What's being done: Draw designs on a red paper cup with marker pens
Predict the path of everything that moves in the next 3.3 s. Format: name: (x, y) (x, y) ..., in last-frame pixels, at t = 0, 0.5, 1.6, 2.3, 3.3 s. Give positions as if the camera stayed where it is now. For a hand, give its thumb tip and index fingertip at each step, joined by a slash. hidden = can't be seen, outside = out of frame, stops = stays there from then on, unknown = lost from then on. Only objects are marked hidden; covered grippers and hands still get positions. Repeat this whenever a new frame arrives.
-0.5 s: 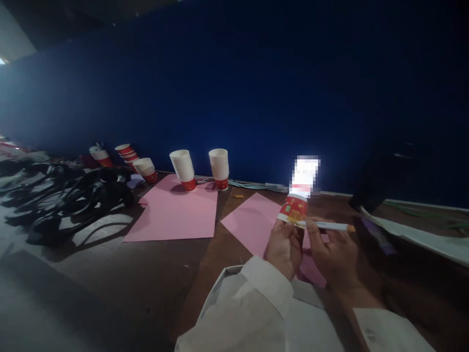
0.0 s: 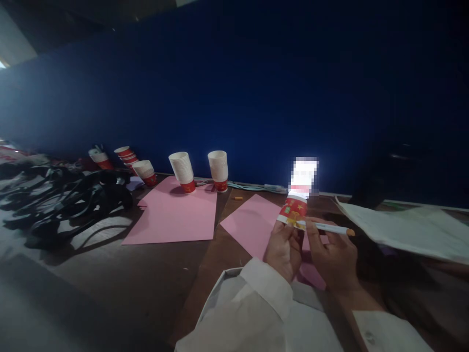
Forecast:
red and yellow patterned paper cup piece: (293, 212) (293, 214) (291, 212) (289, 209) (276, 210)
white marker pen with orange end: (326, 228) (326, 228) (326, 231) (299, 238) (288, 229)
left hand: (297, 221)/(291, 211) (299, 221)/(291, 207) (293, 223)/(289, 211) (282, 216)/(288, 216) (269, 216)/(270, 212)
right hand: (308, 223)/(305, 221) (308, 222)/(305, 218) (310, 224)/(306, 216) (292, 233)/(286, 218) (299, 236)/(299, 213)

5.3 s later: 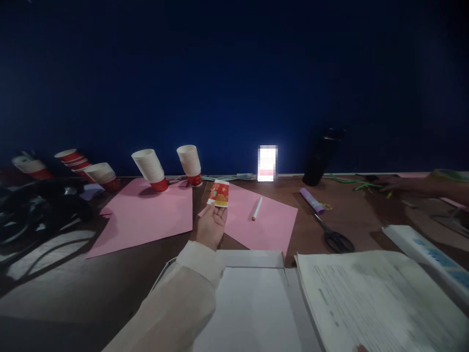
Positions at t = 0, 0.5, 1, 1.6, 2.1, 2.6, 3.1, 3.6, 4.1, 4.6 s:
red and yellow patterned paper cup piece: (219, 194) (221, 195) (219, 194) (261, 189) (269, 192) (242, 181) (238, 183) (241, 182) (246, 183) (247, 182)
white marker pen with orange end: (257, 208) (257, 208) (257, 208) (257, 208) (257, 208) (257, 208) (257, 209) (260, 209) (271, 206) (273, 201)
left hand: (215, 202)/(214, 195) (216, 203)/(218, 196) (215, 203)/(216, 197) (254, 197)/(256, 194) (261, 200)/(264, 196) (236, 193)/(239, 185) (232, 195)/(234, 187) (235, 194)/(236, 186) (240, 193)/(243, 188) (241, 192)/(243, 188)

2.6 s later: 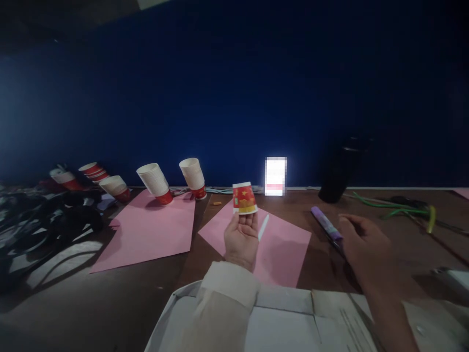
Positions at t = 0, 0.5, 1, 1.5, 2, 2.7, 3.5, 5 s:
red and yellow patterned paper cup piece: (244, 198) (240, 201) (243, 200) (248, 202) (249, 201) (268, 210) (275, 213) (277, 215)
white marker pen with orange end: (263, 228) (262, 230) (265, 231) (278, 228) (281, 222) (307, 239) (312, 239) (311, 236)
left hand: (236, 213)/(240, 203) (233, 213)/(235, 205) (236, 213)/(238, 204) (242, 212)/(244, 207) (242, 212)/(245, 207) (259, 218)/(263, 215) (267, 221)/(270, 220) (269, 222)/(272, 219)
right hand: (340, 218)/(336, 217) (268, 227)/(263, 226) (273, 226)/(267, 228) (294, 228)/(293, 222) (293, 226)/(290, 222) (290, 232)/(289, 227) stops

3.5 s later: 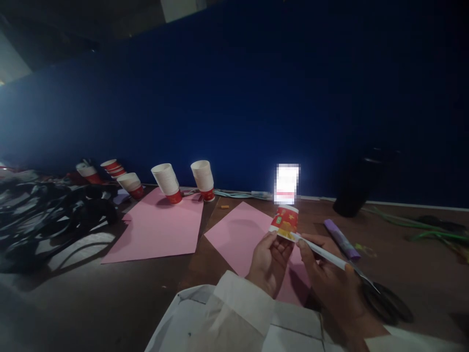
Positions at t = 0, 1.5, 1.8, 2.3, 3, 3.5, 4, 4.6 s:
white marker pen with orange end: (325, 254) (322, 251) (317, 251) (317, 250) (318, 249) (317, 250) (318, 248) (314, 250)

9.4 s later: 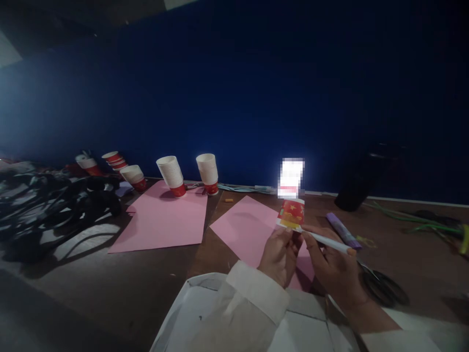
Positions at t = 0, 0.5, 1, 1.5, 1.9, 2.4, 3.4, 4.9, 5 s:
red and yellow patterned paper cup piece: (292, 215) (291, 216) (291, 216) (291, 216) (292, 216) (292, 218) (300, 217) (301, 234) (298, 233)
white marker pen with orange end: (328, 242) (328, 241) (326, 240) (327, 240) (327, 240) (329, 239) (327, 241) (324, 230) (321, 229)
left hand: (294, 226)/(294, 225) (293, 226)/(294, 225) (295, 228)/(294, 229) (295, 226)/(294, 226) (295, 227)/(293, 227) (297, 227)/(295, 228) (305, 233)/(304, 228) (283, 222)/(305, 220) (280, 221)/(303, 219)
right hand: (304, 235)/(299, 232) (304, 235)/(300, 232) (304, 236)/(299, 234) (306, 235)/(299, 231) (309, 237)/(300, 233) (307, 237)/(301, 229) (302, 237)/(298, 232) (305, 218)/(301, 222) (304, 217)/(300, 221)

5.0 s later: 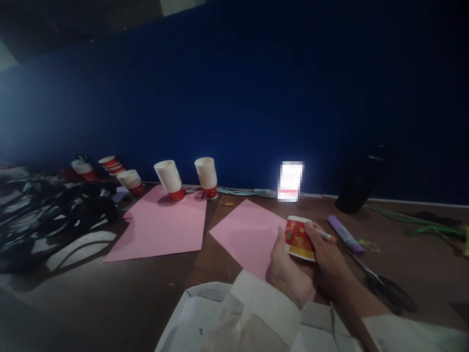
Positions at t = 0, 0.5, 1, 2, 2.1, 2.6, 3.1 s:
white marker pen with orange end: (324, 234) (340, 250) (334, 251) stops
left hand: (282, 226)/(305, 224) (278, 226)/(295, 223) (280, 227)/(298, 225) stops
right hand: (306, 222)/(301, 226) (319, 236)/(317, 222) (312, 239)/(312, 232) stops

